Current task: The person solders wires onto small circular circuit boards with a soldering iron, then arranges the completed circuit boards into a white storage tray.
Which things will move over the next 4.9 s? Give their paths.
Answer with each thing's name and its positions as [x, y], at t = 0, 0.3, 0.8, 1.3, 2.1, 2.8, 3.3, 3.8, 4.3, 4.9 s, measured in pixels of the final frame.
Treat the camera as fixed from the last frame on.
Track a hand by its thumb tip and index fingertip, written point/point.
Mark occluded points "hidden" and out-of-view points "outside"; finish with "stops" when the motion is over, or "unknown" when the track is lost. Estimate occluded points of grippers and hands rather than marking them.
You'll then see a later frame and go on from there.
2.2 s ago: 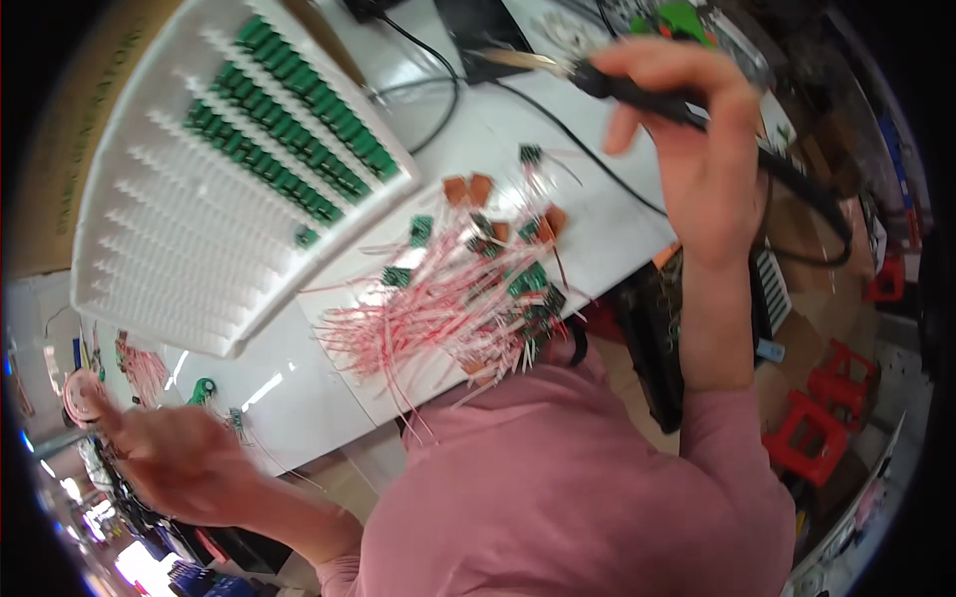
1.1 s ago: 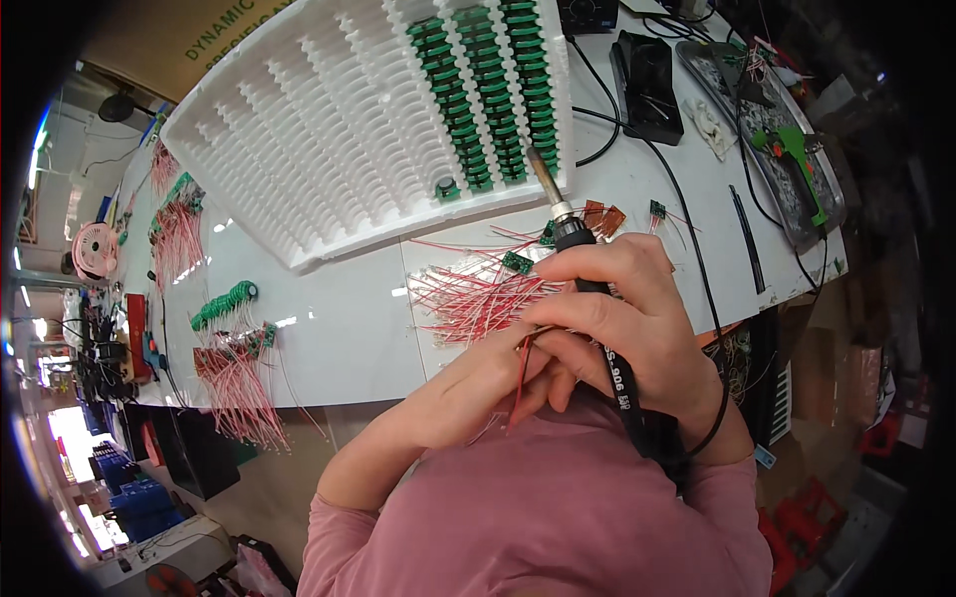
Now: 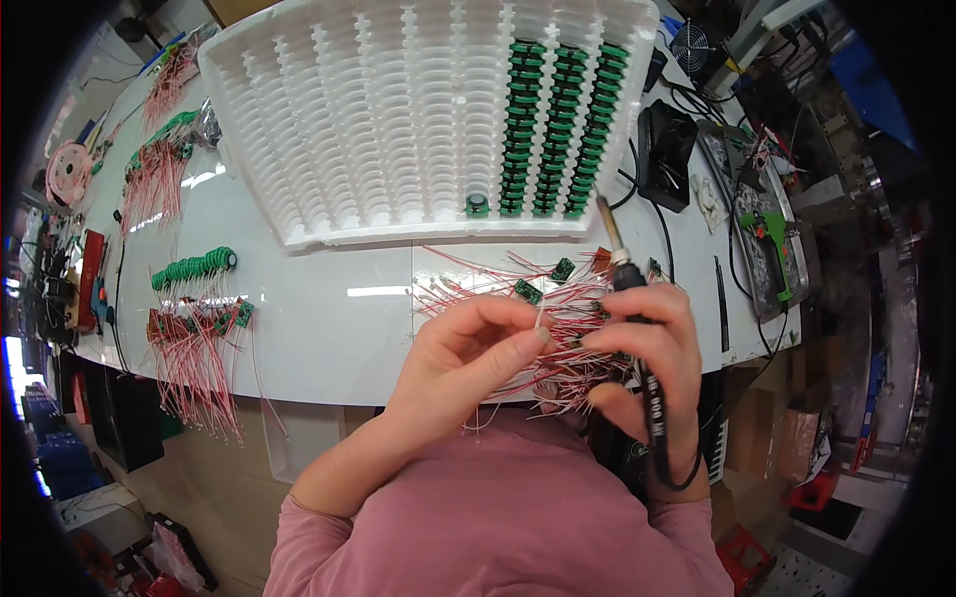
black soldering iron: [635, 298] [620, 293] [615, 292] [612, 293] [598, 165] [528, 163] [529, 169] [525, 173] stops
small circuit board with red and white wires: [500, 351] [514, 366] [510, 361] [506, 358] [447, 304] [482, 244] stops
left hand: [528, 337]/[537, 318] [554, 363]/[562, 348] [549, 359]/[555, 344] [544, 357]/[551, 342] [432, 269]/[441, 267] [450, 209]/[463, 222] stops
right hand: [583, 391]/[604, 341] [576, 355]/[588, 332] [571, 351]/[587, 328] [568, 350]/[583, 332] [617, 209]/[640, 188] [562, 156]/[553, 168] [558, 164]/[552, 174] stops

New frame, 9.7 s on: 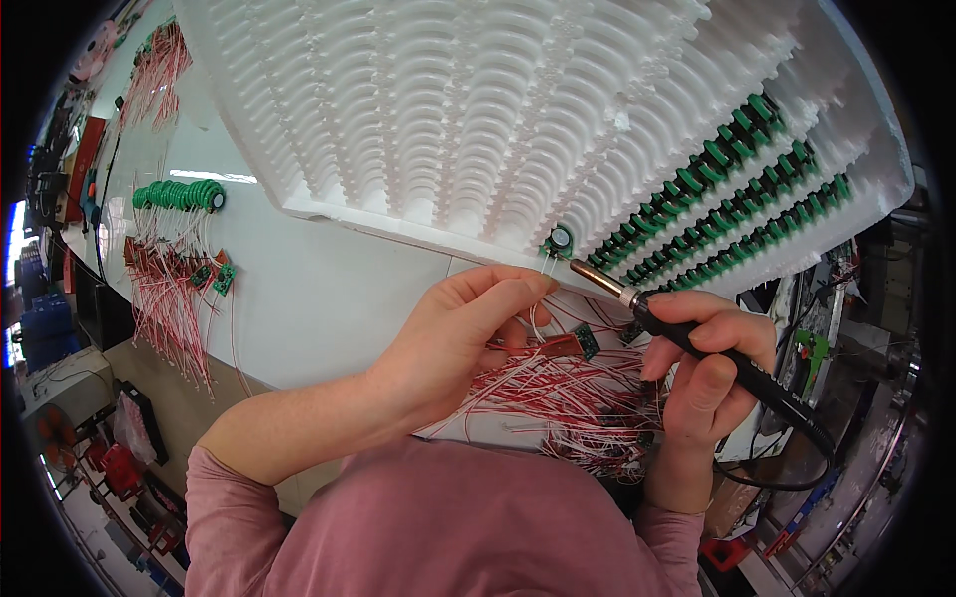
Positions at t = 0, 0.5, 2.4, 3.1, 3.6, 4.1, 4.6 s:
black soldering iron: [672, 327] [671, 325] [675, 330] [714, 340] [727, 340] [708, 317] [689, 310]
left hand: [537, 282]/[546, 290] [536, 283]/[545, 295] [534, 282]/[541, 296] [535, 289]/[540, 297] [551, 297]/[555, 285] [539, 272]/[554, 284] [540, 274]/[552, 285]
right hand: [724, 372]/[704, 328] [720, 364]/[702, 323] [726, 368]/[706, 329] [773, 390]/[743, 339] [786, 387]/[754, 337] [759, 360]/[737, 309] [729, 340]/[714, 300]

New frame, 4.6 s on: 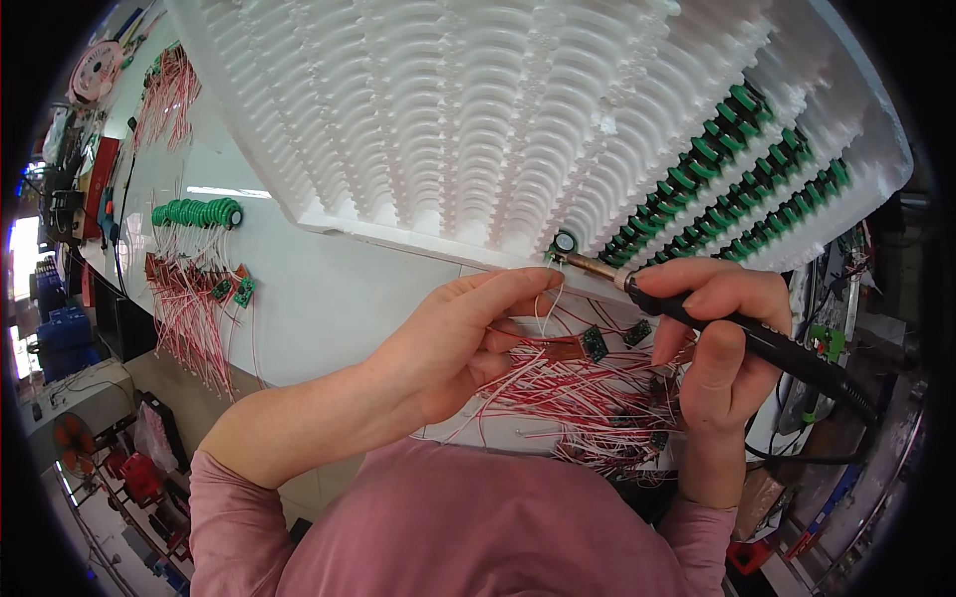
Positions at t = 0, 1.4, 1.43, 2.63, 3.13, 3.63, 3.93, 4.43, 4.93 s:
black soldering iron: [677, 306] [654, 310] [655, 310] [658, 312] [645, 308] [668, 310] [699, 349] [795, 432] [807, 432]
round green speaker: [563, 243] [563, 243] [563, 243] [563, 243] [563, 243] [563, 243] [563, 243] [565, 244] [535, 310]
small circuit board with red and white wires: [563, 349] [558, 348] [558, 348] [559, 348] [556, 347] [558, 348] [564, 362] [572, 371] [515, 479]
left hand: [539, 278]/[552, 289] [529, 276]/[546, 290] [529, 275]/[547, 290] [528, 276]/[546, 288] [523, 274]/[542, 286] [530, 277]/[547, 285] [538, 290]/[550, 299] [577, 316]/[574, 312] [507, 456]/[536, 415]
right hand: [715, 334]/[704, 295] [680, 339]/[679, 298] [681, 340]/[680, 298] [690, 345]/[688, 302] [676, 340]/[673, 297] [712, 345]/[701, 299] [755, 397]/[734, 337] [845, 463]/[819, 415] [862, 441]/[833, 419]

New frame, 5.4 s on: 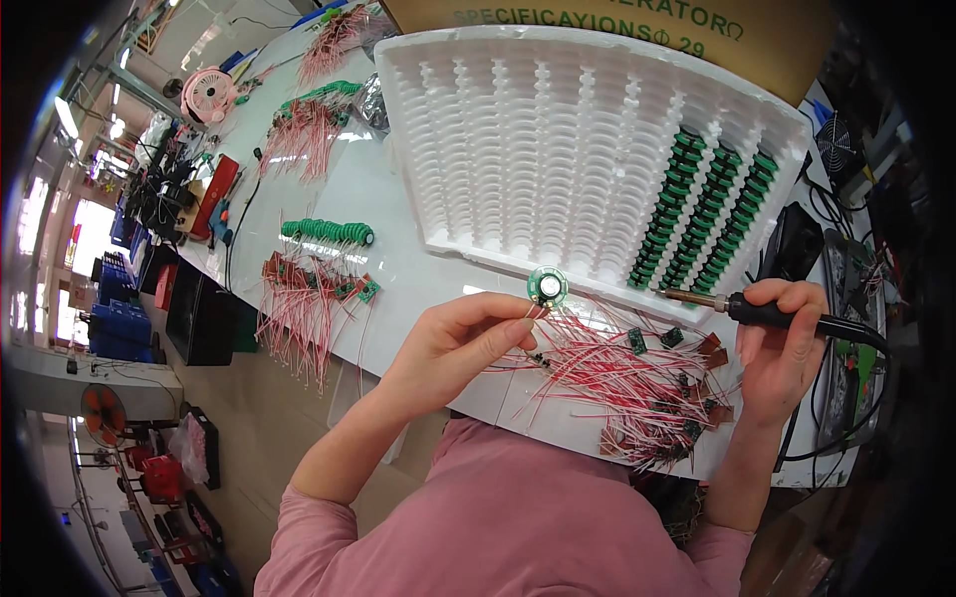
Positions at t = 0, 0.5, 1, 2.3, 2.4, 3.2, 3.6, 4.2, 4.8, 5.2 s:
black soldering iron: [763, 313] [758, 313] [757, 313] [741, 320] [704, 343] [482, 332] [485, 329] [485, 314] [625, 389] [754, 428]
round green speaker: [548, 287] [543, 286] [541, 288] [364, 232] stops
small circuit board with red and white wires: [523, 342] [518, 340] [517, 339] [379, 273] [376, 273] [360, 282] [360, 283] [366, 276] [360, 265] [366, 267]
left hand: [517, 330]/[533, 314] [509, 333]/[524, 315] [506, 333]/[519, 318] [377, 273]/[365, 257] [410, 314]/[407, 294] [414, 354]/[419, 351] [415, 353]/[419, 348] [411, 362]/[411, 353] [372, 293]/[379, 277] [363, 301]/[372, 278]
right hand: [817, 312]/[785, 304] [813, 311]/[780, 303] [811, 311]/[778, 304] [797, 360]/[777, 333] [720, 427]/[726, 391] [473, 373]/[466, 360] [477, 364]/[473, 353] [478, 356]/[471, 342] [572, 444]/[595, 413] [708, 470]/[719, 442]

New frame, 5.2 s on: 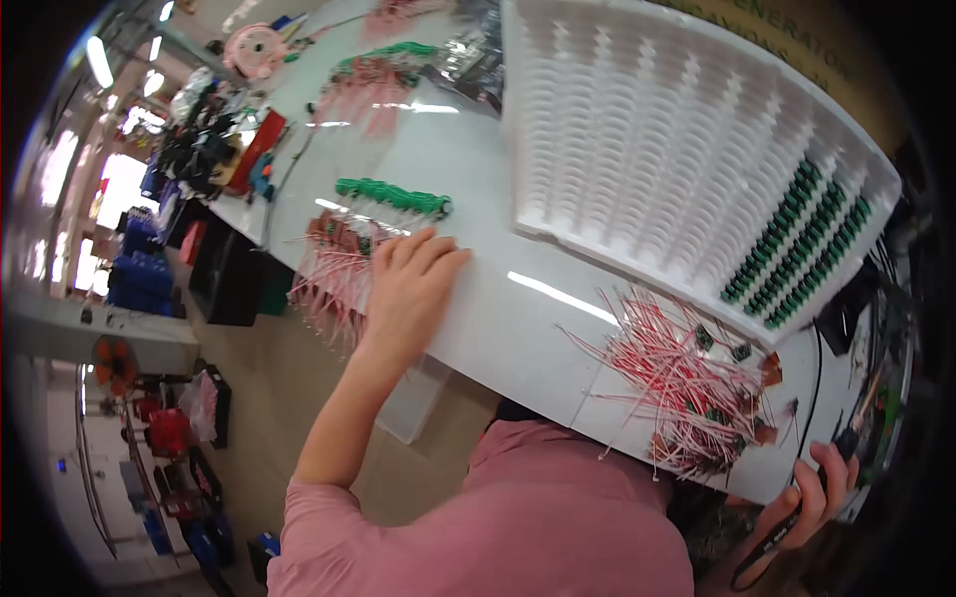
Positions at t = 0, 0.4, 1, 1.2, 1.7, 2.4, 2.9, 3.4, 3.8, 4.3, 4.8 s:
black soldering iron: [836, 454] [852, 478] [846, 487] [868, 482] [882, 418] [891, 384] [875, 390] [878, 408] [874, 406] [856, 419] [854, 407]
small circuit board with red and white wires: [457, 236] [469, 239] [487, 243] stops
small circuit board with red and white wires: [704, 337] [704, 337] [720, 355] [721, 369] [716, 324] [777, 340] [817, 413] [829, 416] [829, 409] [811, 428] [773, 467]
left hand: [448, 275]/[463, 250] [445, 242]/[456, 216] [720, 380]/[723, 346] [716, 385]/[724, 358] [717, 328]/[720, 317] [782, 358]/[794, 310] [811, 423]/[825, 385] [811, 426]/[820, 413] [810, 410]/[812, 399] [799, 428]/[823, 427] [789, 447]/[801, 434]
right hand: [795, 492]/[805, 465] [820, 511]/[825, 487] [792, 528]/[808, 503] [820, 538]/[829, 503] [836, 471]/[844, 444] [839, 430]/[857, 405] [825, 419]/[844, 416] [835, 424]/[851, 421] [830, 416]/[845, 425] [809, 438]/[828, 438] [807, 439]/[828, 428]

